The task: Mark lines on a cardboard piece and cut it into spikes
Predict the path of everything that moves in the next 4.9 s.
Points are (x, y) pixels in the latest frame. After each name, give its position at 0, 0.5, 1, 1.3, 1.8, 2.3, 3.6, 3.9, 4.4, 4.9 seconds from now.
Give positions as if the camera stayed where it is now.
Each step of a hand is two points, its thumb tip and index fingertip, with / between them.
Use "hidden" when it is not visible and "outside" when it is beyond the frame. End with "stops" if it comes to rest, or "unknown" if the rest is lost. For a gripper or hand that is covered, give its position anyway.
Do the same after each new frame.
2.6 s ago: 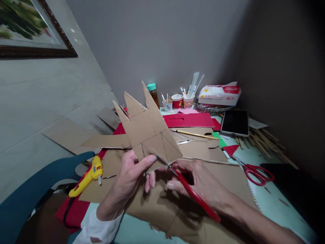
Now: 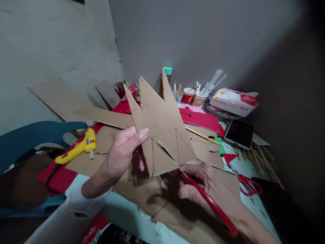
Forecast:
spiked cardboard piece: (159, 125) (160, 126) (161, 127) (162, 126) (164, 128) (161, 125) (165, 132) (163, 131) stops
red-handled scissors: (193, 184) (193, 186) (193, 189) (188, 188) (186, 194) (187, 188) (183, 193) (182, 192) (178, 191) (174, 189)
left hand: (151, 131)/(150, 146) (152, 133)/(151, 150) (153, 135)/(150, 153) (153, 136)/(151, 152) (152, 136)/(146, 156) (152, 134)/(148, 156) (156, 138)/(147, 154) (155, 138)/(147, 154) (153, 136)/(142, 158) (152, 135)/(142, 154)
right hand: (175, 192)/(183, 195) (174, 193)/(187, 197) (171, 196)/(183, 201) (170, 196)/(185, 200) (164, 198)/(188, 203) (166, 191)/(186, 198) (161, 188)/(177, 205) (159, 188)/(175, 204) (154, 194)/(168, 203) (154, 183)/(165, 198)

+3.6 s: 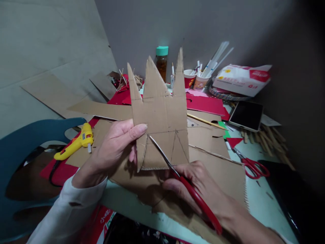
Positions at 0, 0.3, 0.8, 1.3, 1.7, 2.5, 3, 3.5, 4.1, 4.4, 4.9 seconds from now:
spiked cardboard piece: (160, 119) (158, 118) (155, 117) (155, 117) (162, 111) (158, 107) (162, 108) (172, 115) (166, 115) (164, 115) (161, 118)
red-handled scissors: (184, 182) (182, 180) (178, 180) (174, 178) (181, 174) (182, 166) (187, 163) (186, 164) (185, 163) (181, 162) (176, 160)
left hand: (151, 126)/(142, 144) (150, 127)/(142, 145) (147, 124)/(137, 149) (146, 123)/(137, 144) (155, 130)/(157, 133) (155, 129)/(153, 133) (151, 126)/(152, 145) (162, 137)/(154, 158) (148, 130)/(135, 150) (146, 129)/(139, 148) (145, 127)/(143, 142)
right hand: (159, 178)/(178, 193) (157, 178)/(176, 192) (152, 184)/(169, 191) (153, 173)/(165, 186) (157, 168)/(169, 183) (164, 189)/(185, 161) (182, 188)/(172, 158) (171, 165)/(171, 163) (168, 167)/(171, 165) (161, 167)/(168, 161) (156, 161)/(165, 162)

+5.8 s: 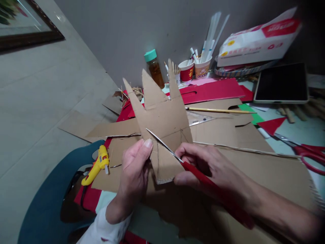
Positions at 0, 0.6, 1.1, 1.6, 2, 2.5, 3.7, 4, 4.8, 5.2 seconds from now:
spiked cardboard piece: (162, 122) (162, 124) (124, 114) (141, 124) (141, 123) (131, 121) (116, 121) (113, 121) (147, 123) (158, 128)
red-handled scissors: (190, 168) (188, 169) (198, 170) (219, 155) (219, 171) (227, 142) (210, 163) (211, 162) (211, 175) (207, 181)
left hand: (150, 140)/(155, 158) (153, 140)/(157, 150) (129, 130)/(132, 142) (159, 146)/(170, 158) (154, 146)/(164, 159) (146, 138)/(146, 152) (134, 135)/(141, 144) (132, 135)/(139, 144) (159, 147)/(162, 162) (168, 153)/(175, 175)
right hand: (164, 178)/(182, 172) (161, 172)/(180, 171) (178, 180)/(187, 171) (186, 153)/(197, 136) (188, 163)/(194, 143) (197, 146)/(202, 128) (191, 166)/(188, 152) (192, 167)/(193, 158) (182, 182)/(197, 171) (174, 188)/(168, 170)

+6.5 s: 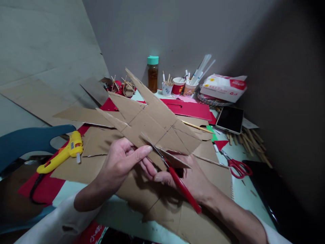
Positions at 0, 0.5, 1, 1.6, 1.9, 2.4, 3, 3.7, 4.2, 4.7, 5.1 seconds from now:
spiked cardboard piece: (155, 123) (119, 110) (111, 108) (145, 122) (144, 123) (146, 123) (147, 123) (150, 117) (145, 115) (144, 118) (146, 118)
red-handled scissors: (174, 175) (176, 170) (191, 151) (189, 160) (189, 163) (187, 170) (184, 172) (184, 166) (169, 171) (167, 178) (168, 176)
left hand: (153, 148)/(154, 171) (129, 128)/(129, 145) (127, 127)/(131, 139) (151, 141)/(152, 157) (148, 138)/(145, 159) (148, 137)/(141, 160) (149, 137)/(141, 159) (151, 132)/(148, 137) (130, 129)/(131, 128) (124, 130)/(122, 125) (125, 131)/(122, 127)
right hand: (148, 176)/(164, 179) (156, 176)/(162, 172) (171, 151)/(175, 145) (174, 155)/(178, 143) (174, 155)/(178, 145) (174, 158)/(178, 151) (176, 161)/(176, 156) (164, 163)/(165, 156) (159, 178)/(161, 169) (154, 183)/(163, 181) (156, 180)/(164, 181)

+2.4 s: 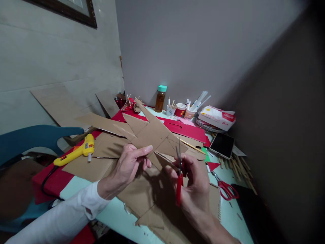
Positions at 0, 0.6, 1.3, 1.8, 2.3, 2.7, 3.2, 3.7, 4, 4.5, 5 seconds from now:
spiked cardboard piece: (153, 136) (154, 136) (158, 132) (152, 130) (151, 132) (152, 132) (159, 135) (163, 137) (160, 134) (154, 131) (153, 133)
red-handled scissors: (180, 176) (178, 177) (178, 174) (166, 177) (164, 181) (166, 179) (167, 177) (169, 179) (167, 174) (167, 171) (165, 173)
left hand: (153, 147)/(145, 164) (153, 147)/(145, 164) (157, 142)/(154, 147) (140, 138)/(140, 138) (134, 138)/(133, 135) (134, 140)/(133, 136) (143, 142)/(141, 140) (149, 150)/(145, 164) (148, 148)/(147, 160) (141, 142)/(140, 155) (141, 146)/(135, 164)
right hand: (171, 167)/(175, 160) (172, 169)/(173, 164) (163, 169)/(164, 165) (158, 181)/(159, 174) (154, 181)/(160, 185) (157, 177)/(161, 184) (158, 176)/(161, 182) (156, 184)/(166, 174) (154, 182)/(164, 166) (169, 182)/(158, 160) (152, 185)/(157, 164)

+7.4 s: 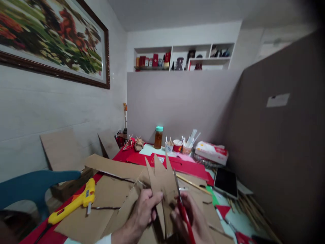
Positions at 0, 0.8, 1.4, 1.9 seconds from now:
spiked cardboard piece: (164, 183) (155, 178) (145, 171) (146, 168)
red-handled scissors: (182, 207) (188, 206) (195, 203) (200, 197)
small triangular cardboard offcut: hidden (175, 210) (179, 206) (184, 205)
left hand: (165, 190)/(161, 204) (160, 189)/(154, 199) (141, 179)/(141, 185) (148, 182)/(148, 186)
right hand: (172, 206)/(175, 200) (179, 207)/(181, 197) (181, 198)/(186, 194) (184, 202)/(191, 192)

